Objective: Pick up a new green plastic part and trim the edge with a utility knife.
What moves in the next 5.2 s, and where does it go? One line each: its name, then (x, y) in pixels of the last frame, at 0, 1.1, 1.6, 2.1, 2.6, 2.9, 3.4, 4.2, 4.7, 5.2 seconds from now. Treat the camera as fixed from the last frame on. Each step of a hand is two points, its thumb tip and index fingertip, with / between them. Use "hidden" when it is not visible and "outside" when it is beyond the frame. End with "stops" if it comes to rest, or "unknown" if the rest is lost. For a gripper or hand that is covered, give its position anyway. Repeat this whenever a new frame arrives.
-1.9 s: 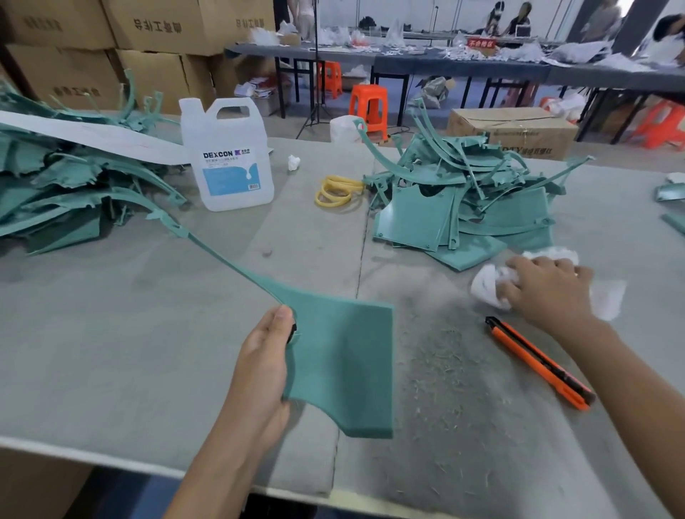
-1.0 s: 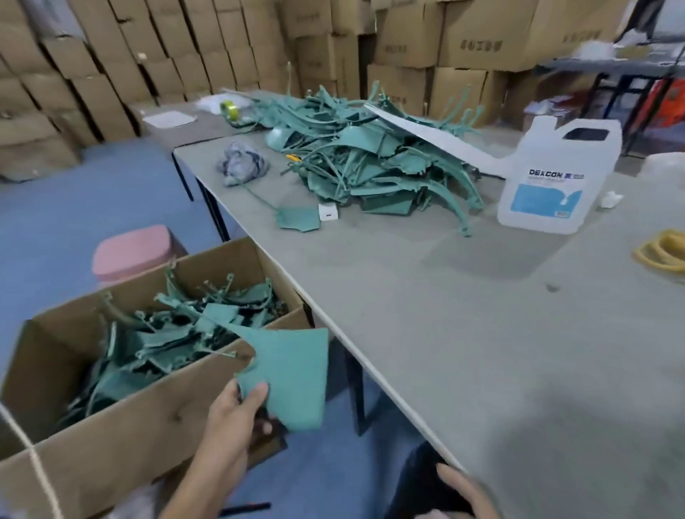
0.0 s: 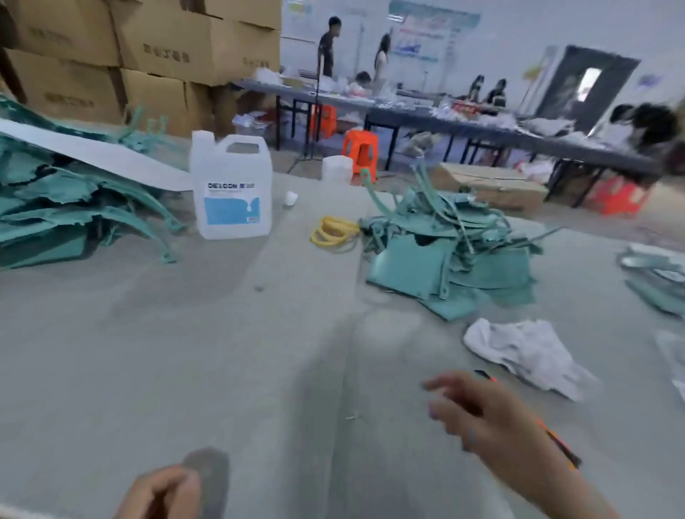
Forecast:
green plastic part: hidden hidden hidden (363, 310) (336, 356) (335, 358) (333, 359) (331, 361) (325, 346) (321, 361)
orange utility knife: (535, 422) (535, 422) (535, 422) (535, 422) (523, 415) (498, 407) (443, 404) (437, 404) (374, 380) (374, 399)

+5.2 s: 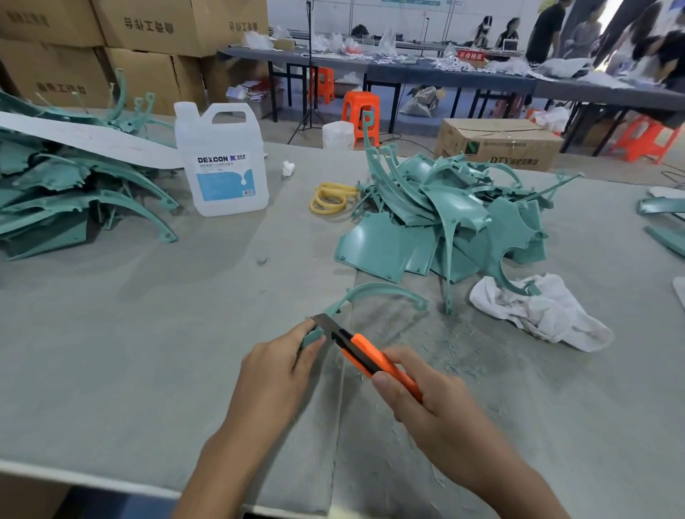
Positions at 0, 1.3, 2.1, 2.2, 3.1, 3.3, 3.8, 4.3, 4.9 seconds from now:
green plastic part: (319, 326) (333, 322) (334, 328) (335, 327) (331, 322) (327, 316) (323, 297) (325, 304) (323, 305)
orange utility knife: (369, 358) (409, 303) (396, 335) (412, 316) (405, 316) (387, 312) (442, 307) (397, 296) (393, 291)
left hand: (320, 335)/(327, 314) (321, 357)/(325, 326) (315, 366)/(315, 317) (317, 366)/(316, 320) (315, 352)/(316, 311) (311, 339)/(317, 305) (302, 330)/(310, 301) stops
right hand: (379, 380)/(371, 368) (406, 306)/(411, 313) (395, 340)/(404, 356) (409, 323)/(412, 335) (402, 320)/(402, 332) (387, 317)/(387, 327) (445, 310)/(458, 320) (398, 302)/(404, 311) (393, 296)/(396, 308)

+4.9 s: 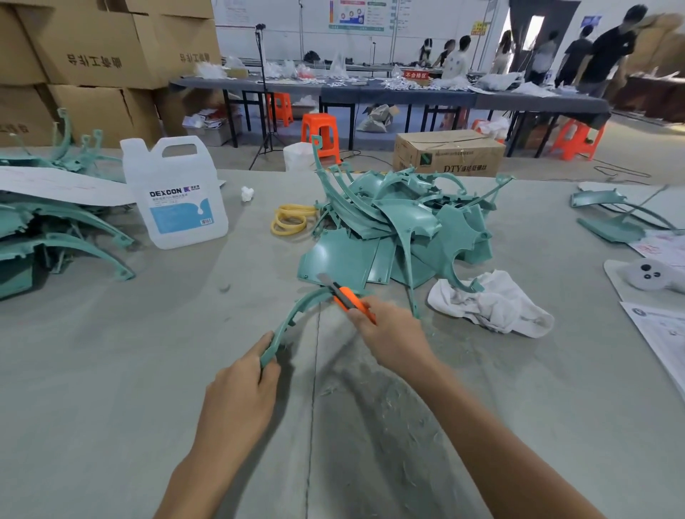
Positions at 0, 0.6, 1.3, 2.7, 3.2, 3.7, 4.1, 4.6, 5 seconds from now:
green plastic part: (285, 324) (284, 343) (284, 340) (276, 377) (282, 397) (265, 362) (247, 355) (274, 425) (282, 419)
orange utility knife: (353, 303) (338, 337) (323, 361) (413, 282) (422, 281) (399, 283) (397, 304) (345, 357) (332, 374)
left hand: (269, 352)/(275, 319) (277, 358)/(276, 334) (270, 360)/(277, 340) (259, 392)/(265, 398) (289, 444)/(278, 410) (259, 419)/(256, 363) (241, 407)/(237, 361) (255, 429)/(285, 415) (269, 415)/(262, 399)
right hand: (353, 307)/(358, 318) (343, 348)/(347, 350) (329, 368)/(330, 372) (392, 280)/(405, 290) (388, 290)/(400, 281) (393, 290)/(390, 276) (394, 313)/(389, 295) (346, 371)/(342, 356) (335, 380)/(337, 371)

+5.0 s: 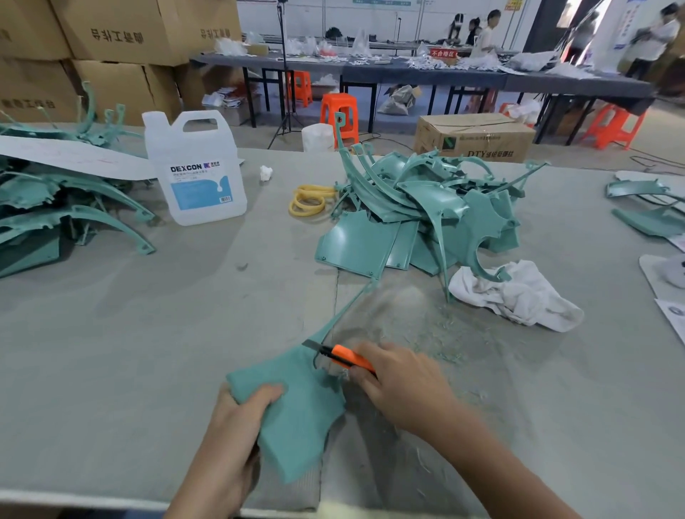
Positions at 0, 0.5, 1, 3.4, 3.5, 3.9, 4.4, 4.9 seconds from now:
green plastic part: (298, 398) (311, 396) (308, 392) (247, 377) (228, 377) (238, 360) (216, 326) (212, 335)
orange utility knife: (348, 357) (342, 357) (379, 289) (416, 296) (408, 318) (382, 354) (363, 357) (377, 350)
left hand: (285, 394)/(278, 378) (340, 427)/(303, 356) (337, 422)/(305, 347) unknown
right hand: (352, 364)/(353, 355) (344, 364)/(350, 355) (380, 293)/(384, 285) (386, 295)/(386, 302) (380, 307)/(378, 317) (367, 335)/(364, 342) (364, 364)/(364, 346) (374, 351)/(376, 360)

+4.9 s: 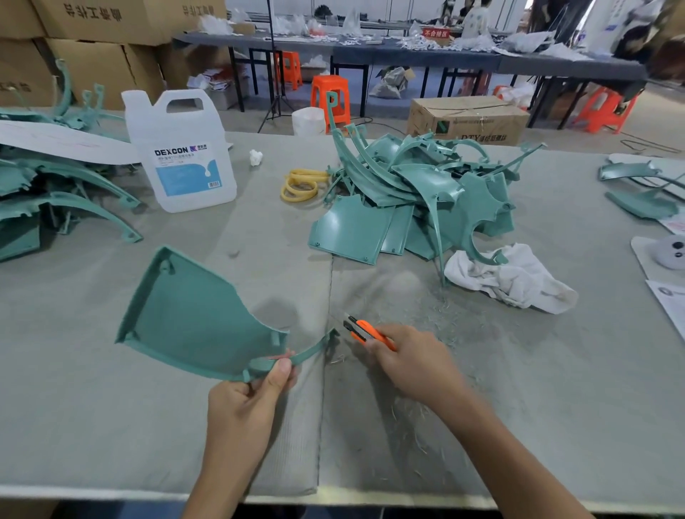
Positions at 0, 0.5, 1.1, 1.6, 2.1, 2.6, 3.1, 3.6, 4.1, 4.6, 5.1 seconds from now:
green plastic part: (203, 323) (206, 317) (195, 311) (202, 315) (204, 316) (208, 308) (289, 345) (338, 312) (338, 359) (349, 342) (345, 343)
orange utility knife: (372, 335) (366, 338) (369, 332) (364, 338) (356, 344) (357, 317) (364, 294) (386, 240) (355, 303) (357, 372) (354, 369)
left hand: (287, 360)/(288, 361) (289, 360)/(291, 352) (281, 357)/(284, 348) (282, 361)/(288, 348) (282, 360)/(287, 347) (284, 361)/(280, 362) (303, 379)/(298, 381) (276, 343)/(293, 369) (303, 357)/(304, 358) (297, 355)/(290, 391) (293, 355)/(295, 374)
right hand: (370, 336)/(372, 345) (367, 344)/(370, 343) (367, 340)/(364, 320) (374, 345)/(370, 337) (362, 349)/(355, 327) (339, 333)/(351, 325) (349, 335)/(346, 302) (361, 273)/(387, 267) (351, 315)/(361, 317) (361, 379)/(353, 356) (354, 380)/(354, 357)

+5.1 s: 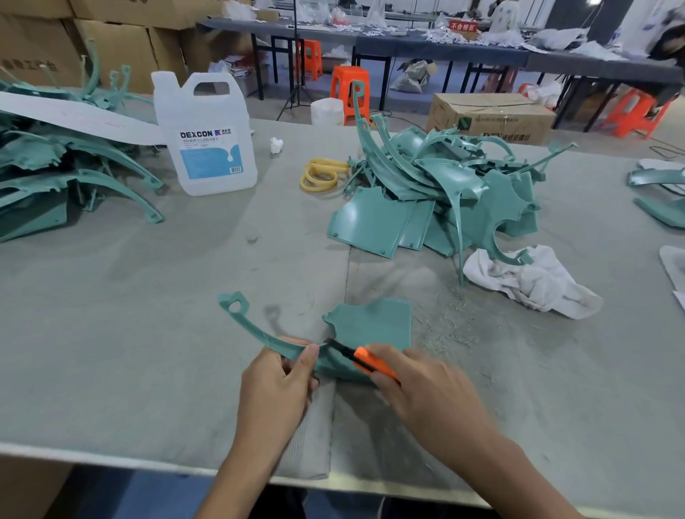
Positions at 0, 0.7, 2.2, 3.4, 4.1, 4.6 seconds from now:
green plastic part: (362, 334) (361, 335) (356, 348) (348, 353) stops
orange utility knife: (369, 361) (372, 358) (371, 312) (359, 324) (362, 320) (366, 320)
left hand: (309, 342)/(310, 361) (311, 342)/(310, 366) (310, 342)/(315, 355) stops
right hand: (370, 371)/(370, 349) (372, 363)/(371, 344) (374, 314)/(371, 309) (365, 328)/(356, 307) (365, 325)/(355, 297) (370, 321)/(360, 297)

